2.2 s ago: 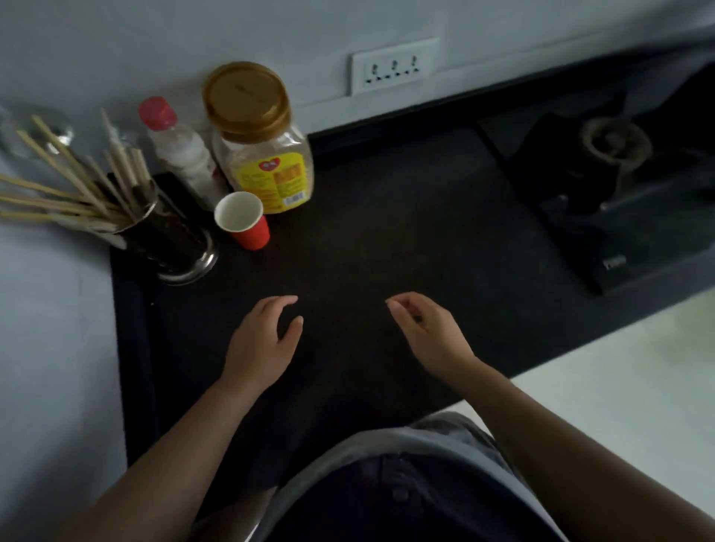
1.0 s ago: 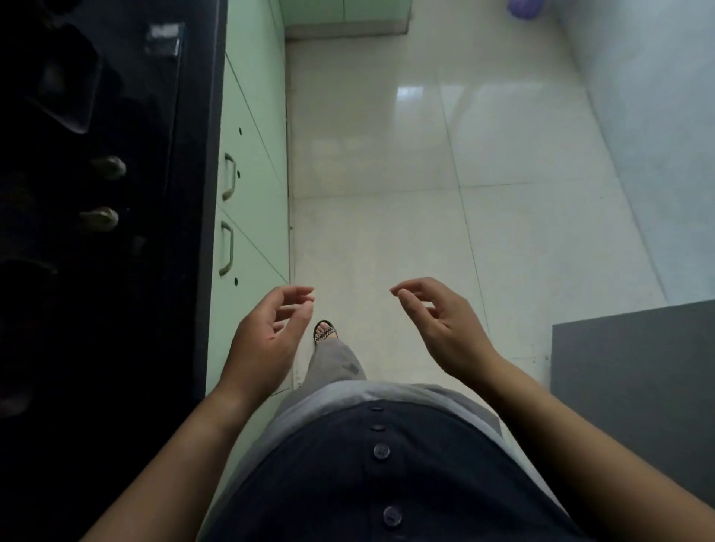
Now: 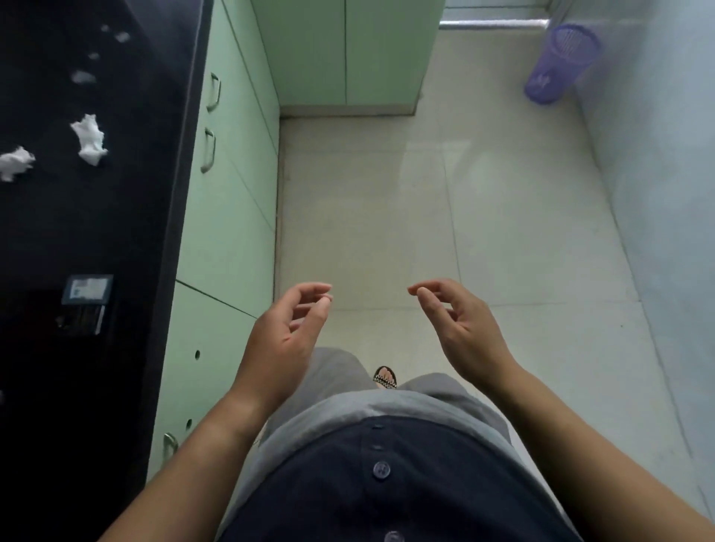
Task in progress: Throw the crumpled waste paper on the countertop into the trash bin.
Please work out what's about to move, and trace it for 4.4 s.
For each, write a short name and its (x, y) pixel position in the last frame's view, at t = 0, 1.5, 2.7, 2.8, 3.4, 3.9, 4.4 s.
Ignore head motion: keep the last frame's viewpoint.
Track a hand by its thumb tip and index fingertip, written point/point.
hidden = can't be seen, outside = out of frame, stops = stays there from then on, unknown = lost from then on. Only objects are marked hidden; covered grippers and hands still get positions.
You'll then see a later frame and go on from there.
crumpled white paper: (89, 139) (92, 148) (41, 182) (34, 177) (115, 104) (280, 41) (569, 31)
crumpled white paper: (15, 163) (15, 163) (43, 185) (37, 180) (119, 108) (282, 45) (567, 37)
left hand: (325, 302)/(334, 292) (84, 176)/(61, 194) (86, 181)/(61, 194) (86, 181)/(61, 194) (87, 163)/(54, 164) (216, 58)/(214, 52) outside
right hand: (420, 292)/(408, 295) (92, 138)/(66, 151) (29, 168)/(23, 176) (22, 164)/(17, 173) (92, 96)/(109, 99) (266, 27)/(267, 32) (556, 9)/(560, 18)

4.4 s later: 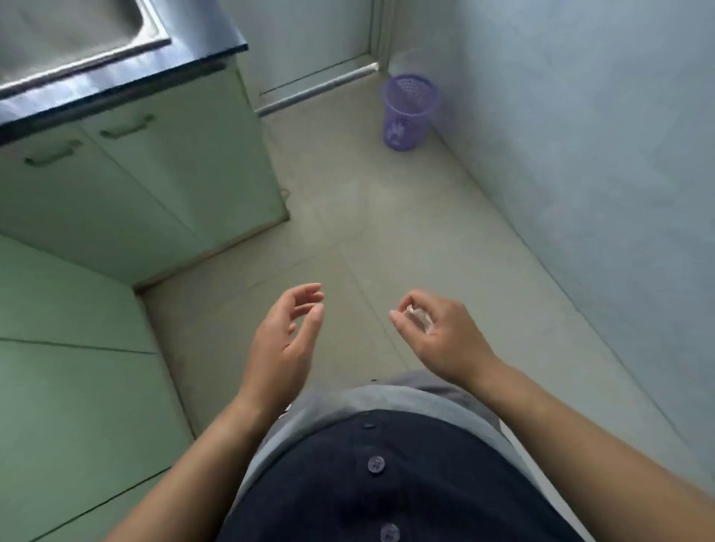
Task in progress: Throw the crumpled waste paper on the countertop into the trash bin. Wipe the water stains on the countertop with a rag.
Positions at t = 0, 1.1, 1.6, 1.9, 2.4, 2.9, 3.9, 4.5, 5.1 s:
crumpled white paper: (420, 318) (497, 39) outside outside (416, 86) (398, 117) (398, 117) (398, 117) hidden
crumpled white paper: (420, 318) (499, 29) outside outside (417, 85) (398, 117) (398, 117) (398, 117) hidden
left hand: (322, 305)/(328, 290) outside/(427, 1) outside outside (387, 67)/(386, 65) (387, 88)/(386, 84) outside outside (389, 53)/(383, 52)
right hand: (391, 313)/(402, 325) outside/(492, 3) outside outside (416, 69)/(417, 72) (404, 101)/(407, 102) outside outside (381, 5)/(372, 31)

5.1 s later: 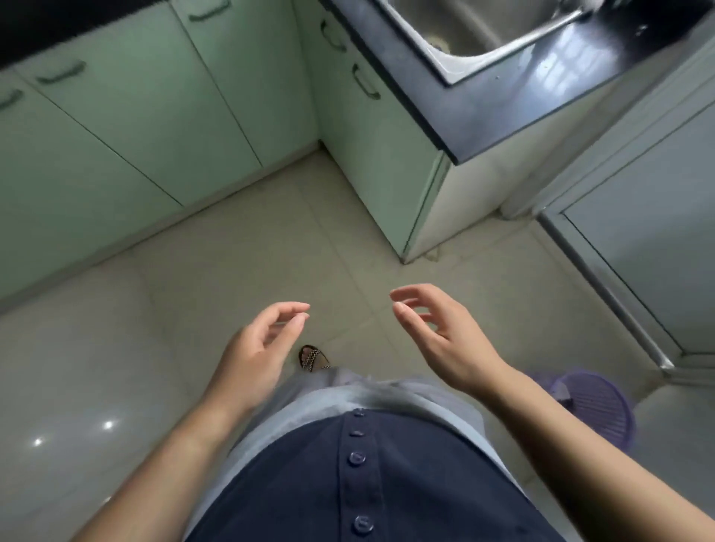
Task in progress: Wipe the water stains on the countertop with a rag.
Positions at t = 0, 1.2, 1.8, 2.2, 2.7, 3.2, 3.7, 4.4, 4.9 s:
left hand: (304, 318)/(317, 311) outside outside outside outside outside outside outside outside
right hand: (396, 303)/(389, 298) outside outside outside outside outside outside outside outside

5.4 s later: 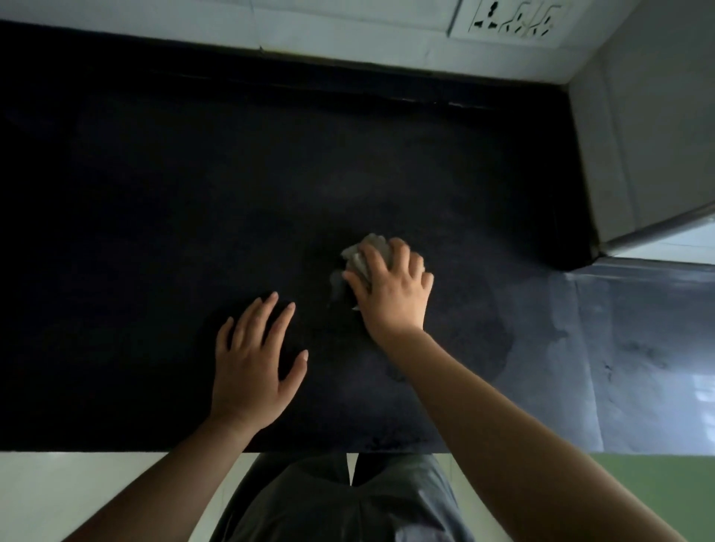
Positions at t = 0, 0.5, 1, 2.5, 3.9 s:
folded grey rag: (370, 260) (374, 237) (352, 275) (262, 278) (414, 337)
left hand: (302, 350)/(289, 307) (302, 350)/(289, 309) (243, 333)/(228, 292) (239, 330)/(226, 292) (314, 396)/(273, 358)
right hand: (348, 272)/(366, 248) (350, 242)/(367, 223) (332, 283)/(349, 260) (248, 300)/(256, 267) (400, 357)/(405, 322)

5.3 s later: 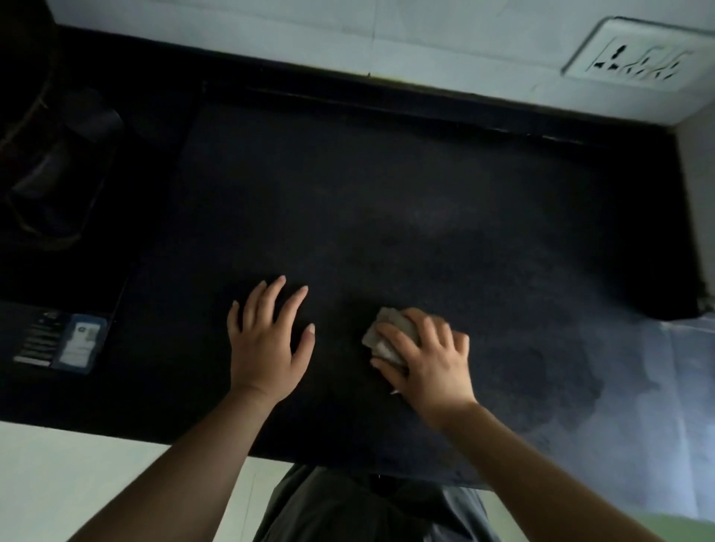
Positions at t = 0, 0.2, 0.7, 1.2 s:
folded grey rag: (392, 338) (421, 279) (475, 354) (637, 430)
left hand: (308, 327)/(301, 291) (308, 325)/(300, 291) (341, 363)/(335, 323) (511, 413)/(511, 365)
right hand: (378, 355)/(387, 325) (399, 287)/(417, 266) (449, 366)/(468, 338) (617, 429)/(639, 398)

